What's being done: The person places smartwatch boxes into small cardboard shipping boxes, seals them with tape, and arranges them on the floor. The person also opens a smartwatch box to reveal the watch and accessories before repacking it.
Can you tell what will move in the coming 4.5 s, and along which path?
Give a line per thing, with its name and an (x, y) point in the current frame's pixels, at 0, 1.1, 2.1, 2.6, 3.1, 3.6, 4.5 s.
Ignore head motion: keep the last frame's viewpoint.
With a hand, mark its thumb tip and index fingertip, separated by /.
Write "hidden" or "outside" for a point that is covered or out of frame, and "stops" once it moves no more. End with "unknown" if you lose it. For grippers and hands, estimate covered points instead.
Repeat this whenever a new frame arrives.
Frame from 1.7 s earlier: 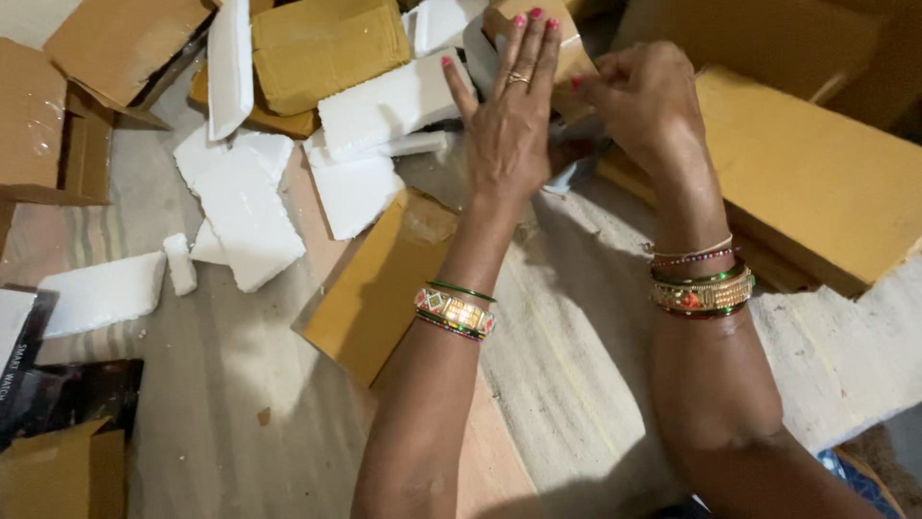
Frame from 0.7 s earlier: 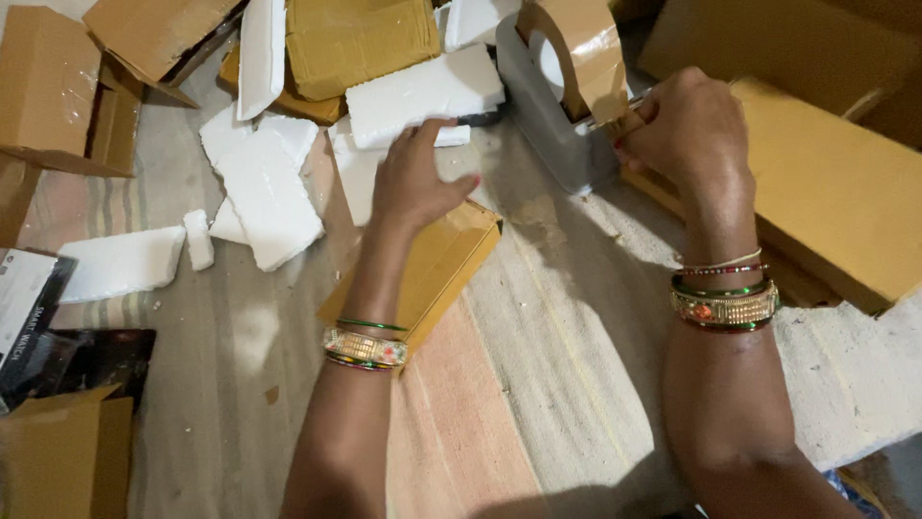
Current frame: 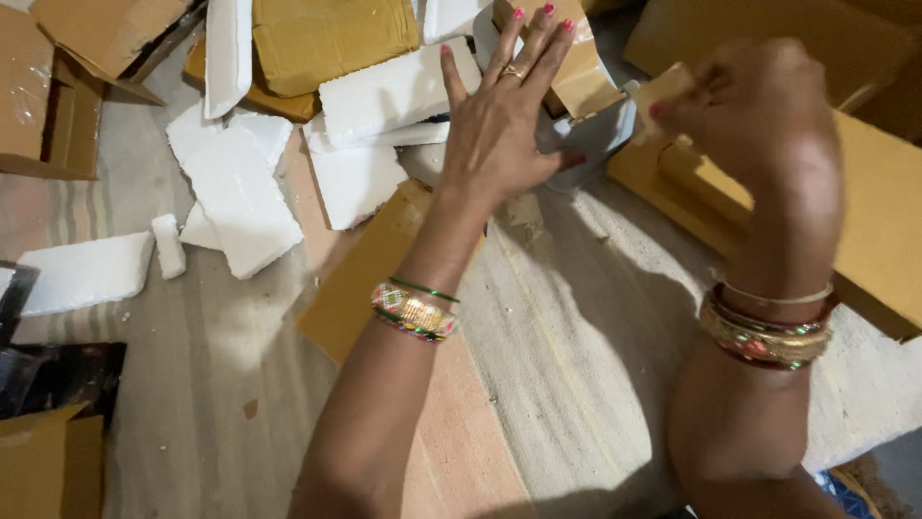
small yellow cardboard box: (372, 274) (271, 441) (278, 380) (265, 410) (275, 369) (227, 338) (348, 276)
piece of brown tape: (663, 101) (417, 235) (413, 205) (377, 222) (341, 238) (324, 202) hidden
left hand: (559, 161)/(560, 28) (360, 306)/(344, 260) (374, 233)/(366, 221) (302, 205)/(287, 142) (278, 204)/(298, 182) (190, 223)/(201, 165) (317, 237)/(316, 229)
right hand: (658, 101)/(676, 98) (433, 223)/(437, 225) (422, 220)/(456, 196) (365, 247)/(325, 208) (382, 234)/(368, 209) (361, 244)/(375, 158) (398, 232)/(441, 159)

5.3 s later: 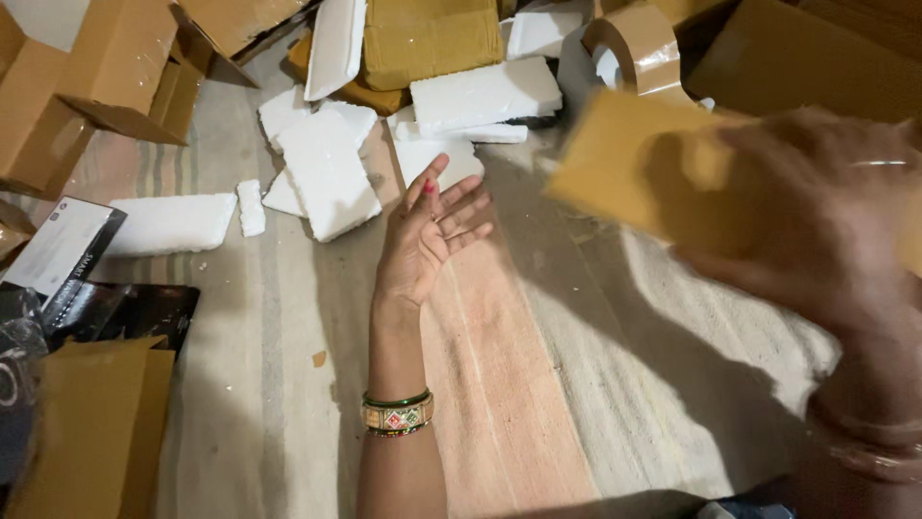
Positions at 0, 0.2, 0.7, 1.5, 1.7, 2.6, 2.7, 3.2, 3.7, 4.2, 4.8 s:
small yellow cardboard box: (691, 180) (886, 139) hidden hidden hidden hidden hidden hidden hidden hidden hidden
open yellow cardboard box with taped flap: (94, 432) (94, 432) (94, 432) (5, 508) (25, 482) (372, 183) stops
black Ultra smartwatch box: (94, 310) (94, 310) (94, 310) (94, 310) (94, 310) (94, 310) (94, 310) (142, 310) (378, 293) (409, 296) (454, 230)
black Ultra smartwatch box: (158, 313) (158, 313) (158, 313) (158, 313) (158, 313) (158, 313) (158, 313) (205, 293) (437, 286) (458, 289) (458, 289)
smartwatch box with white back: (65, 252) (65, 252) (65, 252) (65, 252) (65, 252) (65, 252) (65, 252) (123, 259) (272, 265) (294, 235) (294, 235)
left hand: (426, 195)/(440, 170) (431, 184)/(438, 177) (344, 213)/(341, 202) (63, 386)/(134, 368) (81, 375)/(122, 364) (130, 322)/(144, 338) (85, 335)/(117, 324) (137, 315)/(158, 305) (414, 312)/(430, 298) (476, 347)/(480, 351) (365, 297)/(327, 279)
right hand: (657, 284)/(686, 143) (723, 231)/(789, 98) (549, 194)/(550, 125) (453, 299)/(441, 272) (450, 303)/(436, 277) (459, 300)/(448, 267) (457, 301)/(443, 273) (456, 295)/(445, 271) (461, 224)/(482, 209) (454, 352)/(417, 264) (512, 205)/(490, 204)

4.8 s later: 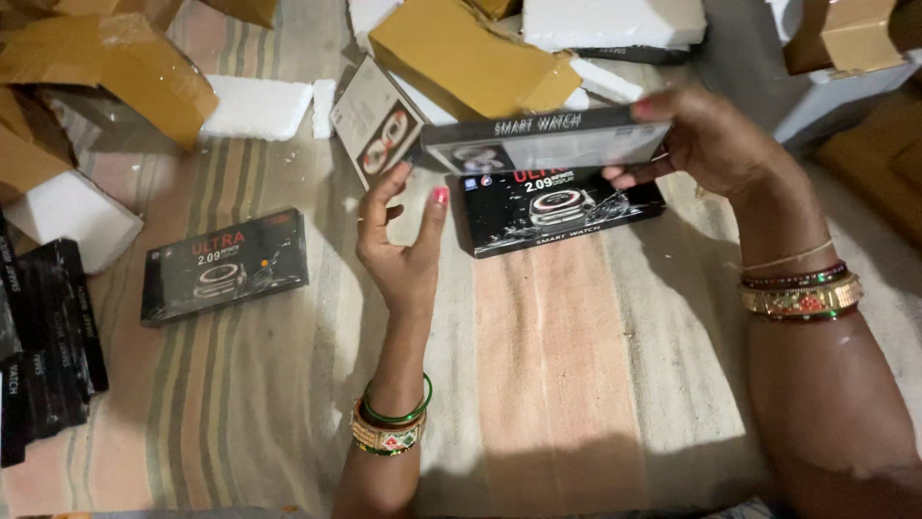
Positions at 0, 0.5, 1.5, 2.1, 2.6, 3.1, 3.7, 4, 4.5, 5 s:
brown cardboard shipping box: (238, 9) (238, 9) (238, 9) (238, 9) (238, 9) (238, 9) (238, 9) outside outside (660, 171)
black Ultra smartwatch box: (545, 141) (545, 71) (481, 145) (502, 60) (532, 50) (591, 48) (584, 45) (533, 96) (639, 10) outside
left hand: (440, 197)/(404, 172) (611, 90)/(482, 39) (398, 103)/(394, 85) (541, 140)/(484, 79) (529, 117)/(500, 84) (595, 157)/(563, 76) outside outside outside (451, 190)/(443, 157)
right hand: (629, 115)/(594, 115) (668, 55)/(594, 95) (536, 161)/(542, 82) (566, 126)/(526, 133) (610, 61)/(569, 63) (591, 120)/(582, 101) (566, 131)/(557, 105) (529, 183)/(521, 157) (599, 116)/(591, 88) outside

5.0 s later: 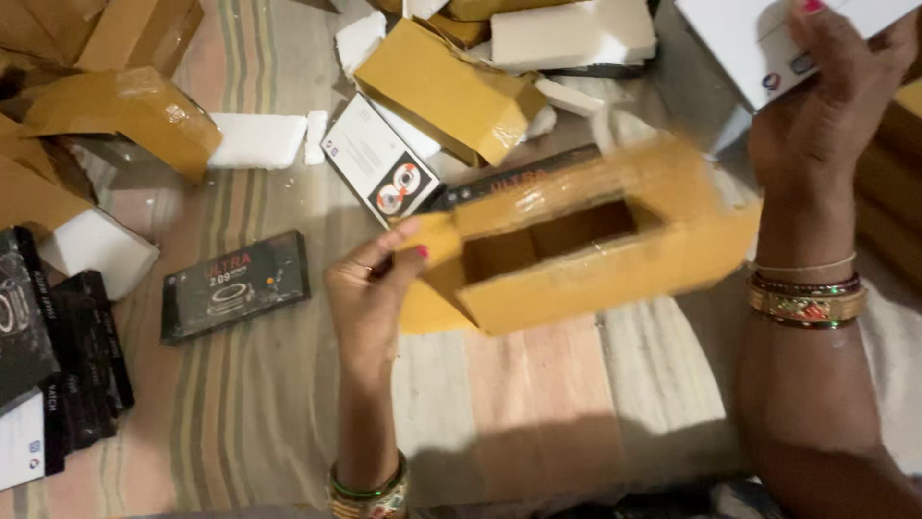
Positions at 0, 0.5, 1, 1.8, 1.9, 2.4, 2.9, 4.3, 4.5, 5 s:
brown cardboard shipping box: (576, 245) (600, 310) (571, 373) (584, 284) (582, 298) (582, 302) (555, 304) (543, 270) (548, 267) (543, 277)
black Ultra smartwatch box: (785, 29) (742, 127) (642, 184) (578, 304) (576, 280) (582, 291) (559, 326) (543, 262) (548, 260) (543, 274)
left hand: (418, 244)/(409, 214) (549, 303)/(530, 311) (589, 409)/(537, 301) (446, 254)/(504, 252) (444, 256)/(502, 255) (558, 393)/(507, 250) (547, 369)/(530, 264) (525, 322)/(568, 289) (517, 325)/(560, 292) (498, 301)/(498, 277)
right hand: (804, 30)/(835, 7) (732, 174)/(728, 161) (622, 275)/(604, 247) (661, 294)/(629, 259) (662, 280)/(641, 243) (652, 290)/(650, 254) (621, 314)/(626, 294) (645, 280)/(636, 260) (650, 279)/(629, 270) (594, 291)/(581, 273)

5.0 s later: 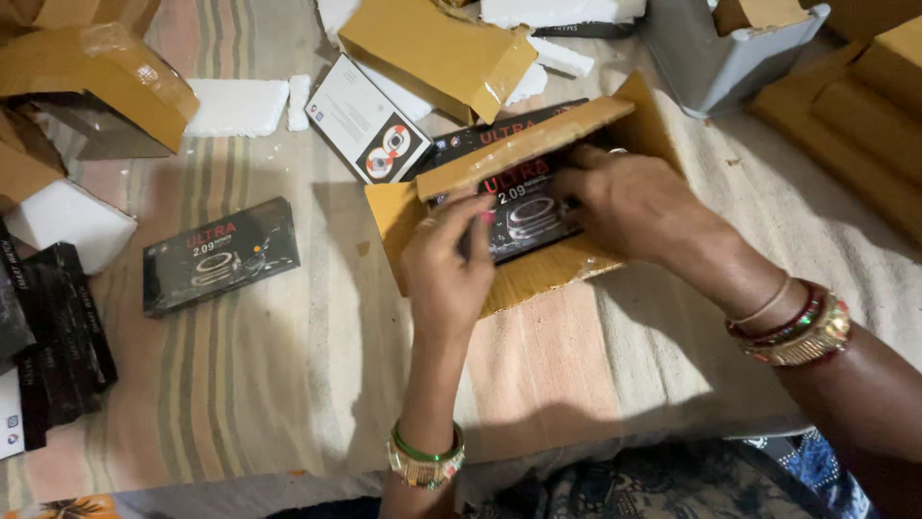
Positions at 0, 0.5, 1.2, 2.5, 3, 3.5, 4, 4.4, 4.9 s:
brown cardboard shipping box: (526, 202) (531, 193) (541, 183) (526, 187) (513, 180) (536, 181) stops
black Ultra smartwatch box: (526, 205) (538, 191) (552, 187) hidden hidden hidden hidden hidden hidden
left hand: (481, 220)/(481, 196) (428, 236)/(415, 224) (538, 256)/(457, 135) (473, 227)/(442, 186) (560, 162)/(546, 103) (691, 36)/outside (714, 48)/outside (751, 53)/outside (728, 10)/outside
right hand: (575, 214)/(563, 199) (498, 246)/(455, 234) (605, 108)/(605, 66) (605, 180)/(608, 103) (610, 161)/(607, 105) outside outside outside/(812, 5) (819, 30)/(827, 48)

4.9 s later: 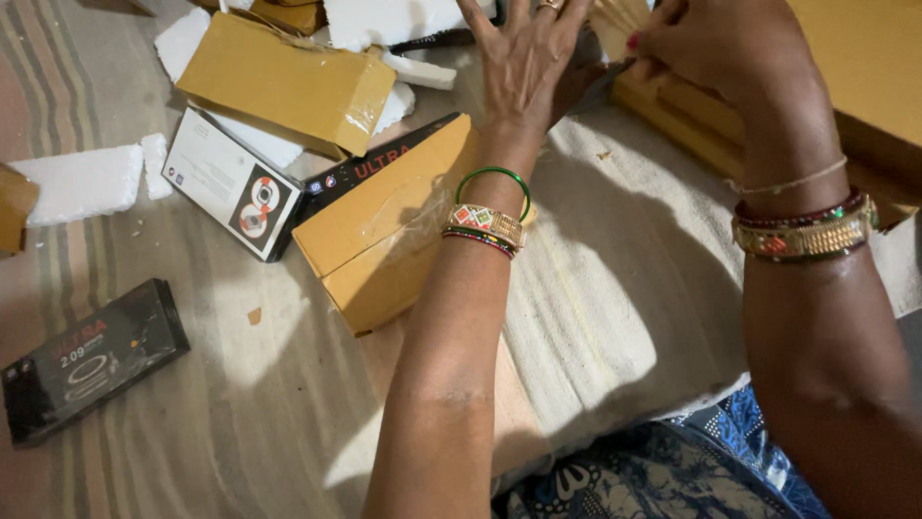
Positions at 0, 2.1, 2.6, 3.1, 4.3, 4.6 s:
piece of brown tape: hidden hidden (624, 37) (600, 73) (417, 204) (406, 215)
right hand: (628, 37)/(640, 53) (618, 21)/(626, 33) (619, 43)/(639, 40) (604, 84)/(616, 73) (414, 215)/(440, 191) (436, 204)/(467, 104)

